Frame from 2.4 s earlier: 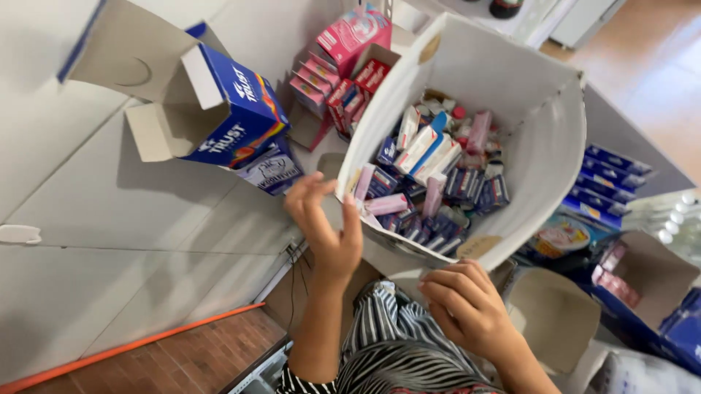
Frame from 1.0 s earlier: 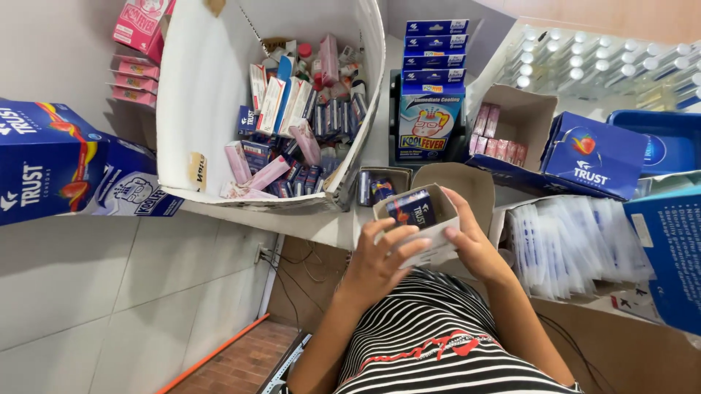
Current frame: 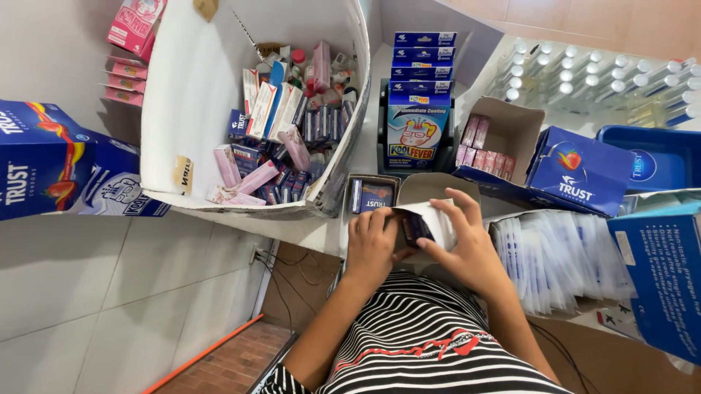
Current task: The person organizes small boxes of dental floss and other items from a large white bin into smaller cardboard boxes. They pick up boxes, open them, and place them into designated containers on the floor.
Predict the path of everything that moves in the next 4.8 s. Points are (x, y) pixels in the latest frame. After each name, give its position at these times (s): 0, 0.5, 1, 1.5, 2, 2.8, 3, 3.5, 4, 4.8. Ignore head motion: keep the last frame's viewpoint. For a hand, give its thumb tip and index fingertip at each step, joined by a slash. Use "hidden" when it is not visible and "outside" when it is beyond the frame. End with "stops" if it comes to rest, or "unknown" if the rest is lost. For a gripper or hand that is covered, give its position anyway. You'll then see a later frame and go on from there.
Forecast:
small white cardboard box: (423, 228) (409, 229) (410, 229) (420, 235) (433, 224) (436, 217) (439, 220) (468, 205) (382, 236) (354, 238)
small blue Trust pack: (412, 228) (409, 228) (407, 228) (404, 228) (366, 230) (369, 230) (368, 221) (374, 223) (341, 231) (340, 240)
left hand: (410, 248)/(400, 219) (404, 249)/(402, 219) (407, 248)/(420, 227) (406, 239)/(397, 223) (365, 229)/(356, 214) (370, 231)/(362, 216) (369, 230)/(360, 214) (372, 236)/(367, 213) (340, 235)/(329, 214) (338, 242)/(324, 219)
right hand: (423, 241)/(433, 202) (411, 250)/(418, 210) (414, 249)/(421, 208) (427, 239)/(436, 203) (452, 213)/(465, 187) (464, 210)/(479, 179) (456, 216)/(478, 182) (505, 202)/(521, 177) (420, 211)/(410, 188) (419, 237)/(421, 209)

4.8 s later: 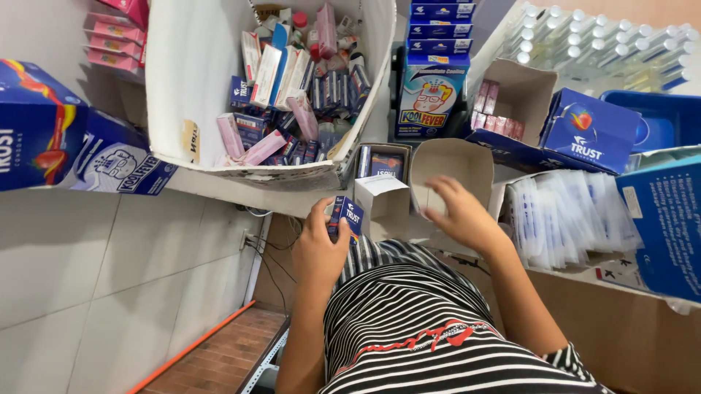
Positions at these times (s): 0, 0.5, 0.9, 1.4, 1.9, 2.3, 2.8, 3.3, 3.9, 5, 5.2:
wide cardboard box with barcodes: (451, 181) (450, 176) (446, 173) (456, 186) (445, 184) (437, 191) stops
small blue Trust pack: (346, 219) (355, 218) (359, 218) (366, 216) (369, 220) (378, 215) (392, 217) (391, 219) (407, 226) stops
left hand: (344, 221)/(328, 198) (350, 219)/(336, 198) (354, 221)/(340, 201) (362, 222)/(350, 202) (366, 225)/(357, 207) (371, 226)/(361, 204) (387, 232)/(378, 206) (388, 233)/(381, 208) (395, 237)/(400, 218) (390, 237)/(397, 212) (389, 237)/(396, 213)
right hand: (425, 211)/(425, 184) (441, 219)/(439, 208) (454, 215)/(451, 208) (426, 226)/(422, 218) (423, 226)/(420, 220) (413, 226)/(408, 213) (416, 229)/(410, 211) (416, 227)/(411, 211) (418, 235)/(413, 215) (409, 238)/(407, 217) (409, 239)/(407, 219)

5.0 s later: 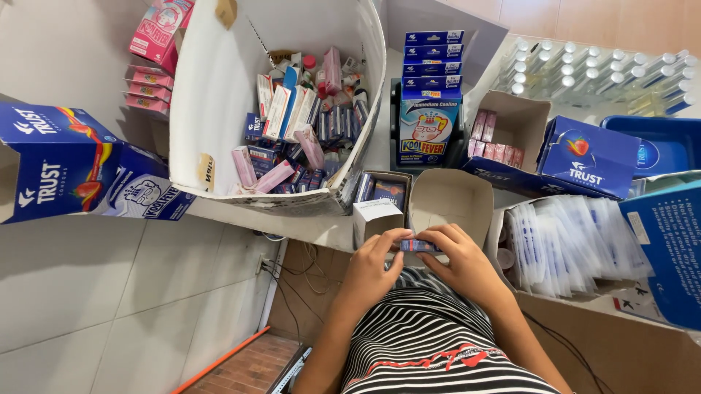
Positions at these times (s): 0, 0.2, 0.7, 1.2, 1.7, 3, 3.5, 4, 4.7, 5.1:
small white cardboard box: (378, 220) (378, 220) (378, 220) (381, 227) (384, 228) (319, 239) (326, 237) stops
small blue Trust pack: (418, 245) (416, 246) (426, 231) (440, 199) (431, 208) (434, 188) (433, 190) (440, 178) stops
small blue Trust pack: (365, 188) (365, 188) (365, 188) (365, 188) (365, 188) (365, 188) (365, 188) (373, 189) (445, 199) (439, 192)
left hand: (402, 255)/(409, 231) (401, 255)/(408, 232) (394, 246)/(400, 225) (374, 233)/(372, 214) (387, 218)/(388, 205) (302, 247)/(293, 238) (339, 242)/(327, 230) (386, 213)/(381, 197) (429, 216)/(429, 196) (398, 207)/(397, 186)
right hand: (421, 257)/(419, 236) (421, 258)/(419, 238) (433, 244)/(434, 225) (449, 206)/(448, 191) (441, 208)/(434, 188) (435, 197)/(439, 183) (434, 206)/(434, 192) (428, 220)/(426, 209) (451, 211)/(458, 194) (450, 205)/(457, 197)

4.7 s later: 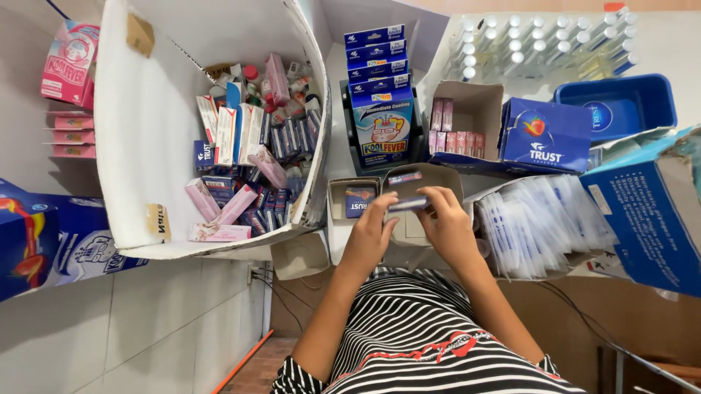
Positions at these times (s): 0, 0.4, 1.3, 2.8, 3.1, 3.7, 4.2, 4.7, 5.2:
small blue Trust pack: (404, 178) (404, 178) (404, 178) (404, 178) (404, 178) (404, 178) (404, 178) (404, 197) (403, 210)
small blue Trust pack: (409, 204) (404, 189) (399, 193) (406, 185) (402, 189) (398, 184) (398, 184) (402, 207) (405, 223)
small blue Trust pack: (359, 202) (361, 206) (366, 204) (368, 199) (374, 200) (361, 191) stops
bunch of small pink packs: (441, 115) (441, 115) (441, 115) (441, 115) (441, 115) (441, 115) (435, 116) (455, 149) (456, 207)
left hand: (397, 220)/(393, 200) (364, 212)/(360, 191) (366, 219)/(355, 188) (364, 200)/(350, 180) (368, 199)/(356, 179) (359, 202)/(362, 183) (368, 200)/(364, 180) (410, 211)/(410, 179) (397, 205)/(402, 185)
right hand: (418, 210)/(421, 192) (417, 199)/(423, 189) (409, 206)/(413, 191) (414, 194)/(428, 167) (410, 195)/(413, 182) (447, 122)/(453, 113) (428, 124)/(448, 108) (451, 169)/(476, 125) (454, 217)/(471, 192)

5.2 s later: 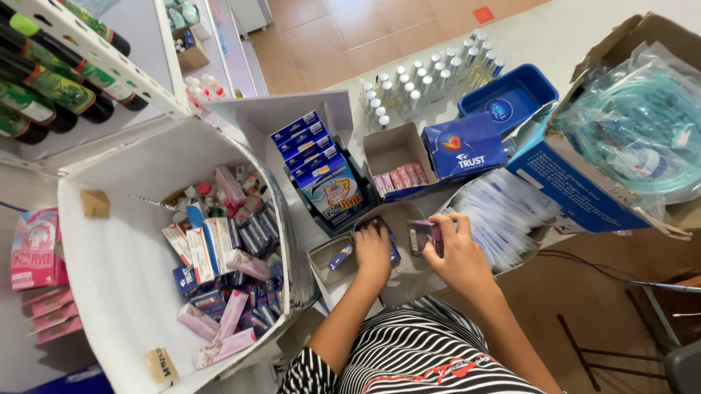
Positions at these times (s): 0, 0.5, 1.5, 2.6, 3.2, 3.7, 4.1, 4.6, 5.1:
small blue Trust pack: (389, 243) (387, 217) (337, 286) (337, 281) (321, 293) stops
small blue Trust pack: (394, 255) (380, 261) (344, 276) hidden hidden hidden hidden hidden hidden
bunch of small pink packs: (426, 238) (426, 234) (378, 228) (372, 216) (364, 222) stops
left hand: (382, 241)/(379, 221) (394, 241)/(400, 212) (352, 278)/(336, 258) (363, 276)/(351, 264) (363, 277)/(347, 263) (362, 267)/(354, 261) (377, 259)/(372, 250) (383, 260)/(378, 248) (379, 252)/(357, 219)
right hand: (428, 246)/(435, 218) (428, 239)/(436, 211) (395, 229)/(386, 210) (380, 229)/(389, 200) (397, 207)/(394, 195) (389, 176)/(405, 172) (395, 174)/(403, 165) (388, 176)/(399, 161) (412, 191)/(413, 164)

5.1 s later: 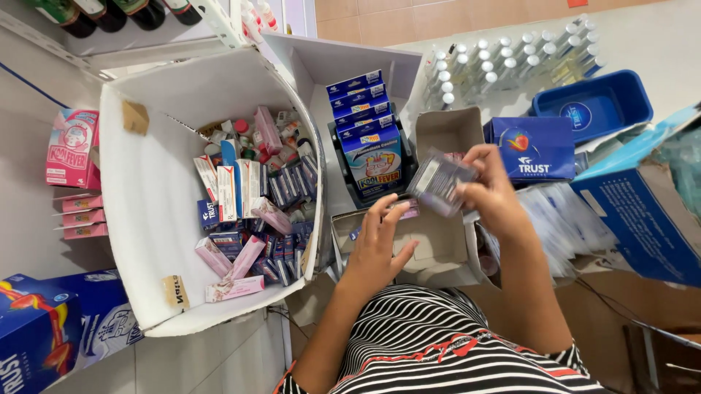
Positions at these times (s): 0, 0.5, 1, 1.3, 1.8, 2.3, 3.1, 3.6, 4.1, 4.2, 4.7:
bunch of small pink packs: (441, 183) (417, 235) (420, 251) (424, 242) (406, 222) (408, 221) (409, 223) (414, 223) (417, 231) (415, 229) (425, 238)
left hand: (415, 243)/(402, 204) (400, 237)/(402, 218) (404, 249)/(413, 240) (401, 252)/(402, 238) (396, 256)/(390, 235) (398, 252)/(385, 230) (396, 240)/(387, 217) (413, 244)/(413, 213) (418, 258)/(418, 236) (421, 260)/(420, 233) (424, 252)/(423, 224)
right hand: (462, 188)/(469, 161) (443, 249)/(440, 217) (437, 271)/(423, 246) (440, 259)/(433, 235) (414, 235)/(416, 211) (413, 236)/(424, 211) (418, 242)/(432, 201) (432, 241)/(433, 206) (430, 260)/(427, 221) (433, 263)/(427, 228) (441, 260)/(432, 227)

